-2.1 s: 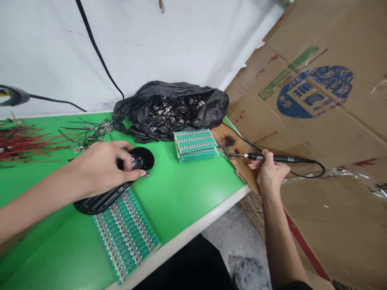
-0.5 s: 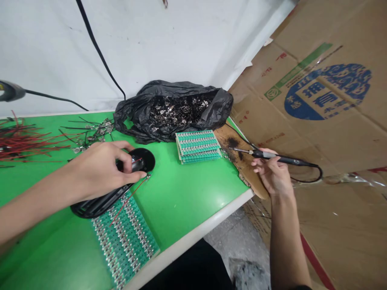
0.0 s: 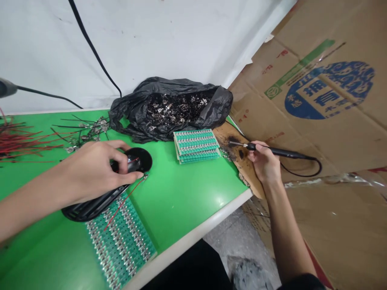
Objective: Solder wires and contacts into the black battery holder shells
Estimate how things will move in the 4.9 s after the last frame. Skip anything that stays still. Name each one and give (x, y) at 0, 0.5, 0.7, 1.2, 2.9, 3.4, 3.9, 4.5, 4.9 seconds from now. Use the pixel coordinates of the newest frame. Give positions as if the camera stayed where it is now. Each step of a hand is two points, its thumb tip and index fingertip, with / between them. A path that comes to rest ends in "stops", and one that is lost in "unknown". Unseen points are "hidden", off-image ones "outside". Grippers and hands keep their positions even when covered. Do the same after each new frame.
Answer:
black soldering iron: (269, 150) (278, 148) (277, 149) (286, 159) hidden (294, 146) (300, 144) (294, 143) (286, 143)
right hand: (257, 140)/(252, 137) (264, 144)/(259, 139) (263, 148)/(259, 142) (272, 154)/(262, 150) unknown

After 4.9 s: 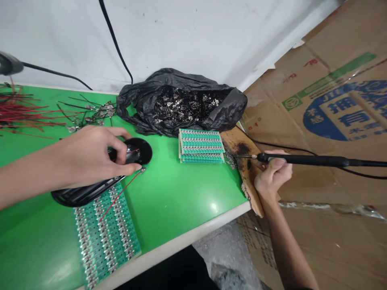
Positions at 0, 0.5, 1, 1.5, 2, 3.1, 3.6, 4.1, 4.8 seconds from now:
black soldering iron: (298, 160) (304, 160) (295, 159) (296, 165) (294, 168) (272, 164) (276, 168) (288, 167) (285, 166)
right hand: (265, 154)/(268, 149) (276, 150)/(277, 147) (271, 151)/(267, 153) (279, 151)/(275, 150) (277, 156)/(277, 150) (252, 156)/(251, 152) (256, 160)/(255, 154) (269, 160)/(268, 151) (269, 154)/(262, 157)

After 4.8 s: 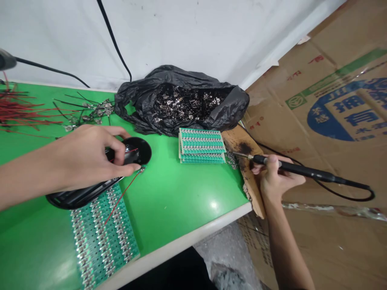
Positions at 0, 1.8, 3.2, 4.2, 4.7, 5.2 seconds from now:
black soldering iron: (288, 167) hidden hidden (87, 250) (107, 231) (187, 196)
black battery holder shell with red wires: (102, 175) (93, 147) stops

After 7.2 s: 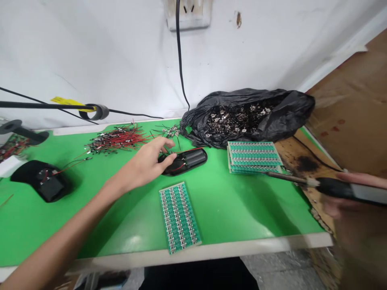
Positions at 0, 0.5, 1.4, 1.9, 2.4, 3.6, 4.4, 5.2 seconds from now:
black soldering iron: (342, 189) (295, 191) (289, 193) (288, 194) (293, 195) (275, 216) (265, 212) (261, 211)
black battery holder shell with red wires: (183, 162) (183, 169) (182, 167) (176, 167) (186, 163) (192, 165) (196, 164) (197, 164)
left hand: (177, 155)/(176, 148) (178, 158)/(177, 158) (173, 155)/(166, 161) (154, 167)/(152, 167) (177, 174)/(182, 158) (204, 183)/(204, 182) (197, 184)/(203, 185) (197, 180)/(205, 181)
right hand: outside/(363, 181) (305, 186)/(281, 179) (300, 192)/(279, 182) (299, 192)/(279, 183) (302, 190)/(285, 183) (272, 213)/(259, 198) (258, 206)/(250, 193) (252, 204)/(243, 193)

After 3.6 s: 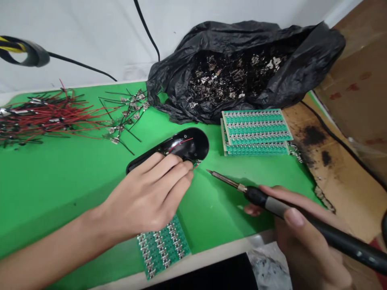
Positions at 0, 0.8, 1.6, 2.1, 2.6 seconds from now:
black soldering iron: (290, 214) (278, 211) (274, 212) (270, 214) (277, 220)
black battery holder shell with red wires: (169, 153) (175, 150) stops
left hand: (189, 179)/(190, 176) (178, 182)/(188, 178) (178, 178)/(191, 174) stops
right hand: (286, 210)/(266, 189) (267, 203)/(255, 185) (259, 201)/(246, 186) (248, 204)/(240, 192) (256, 213)/(246, 196)

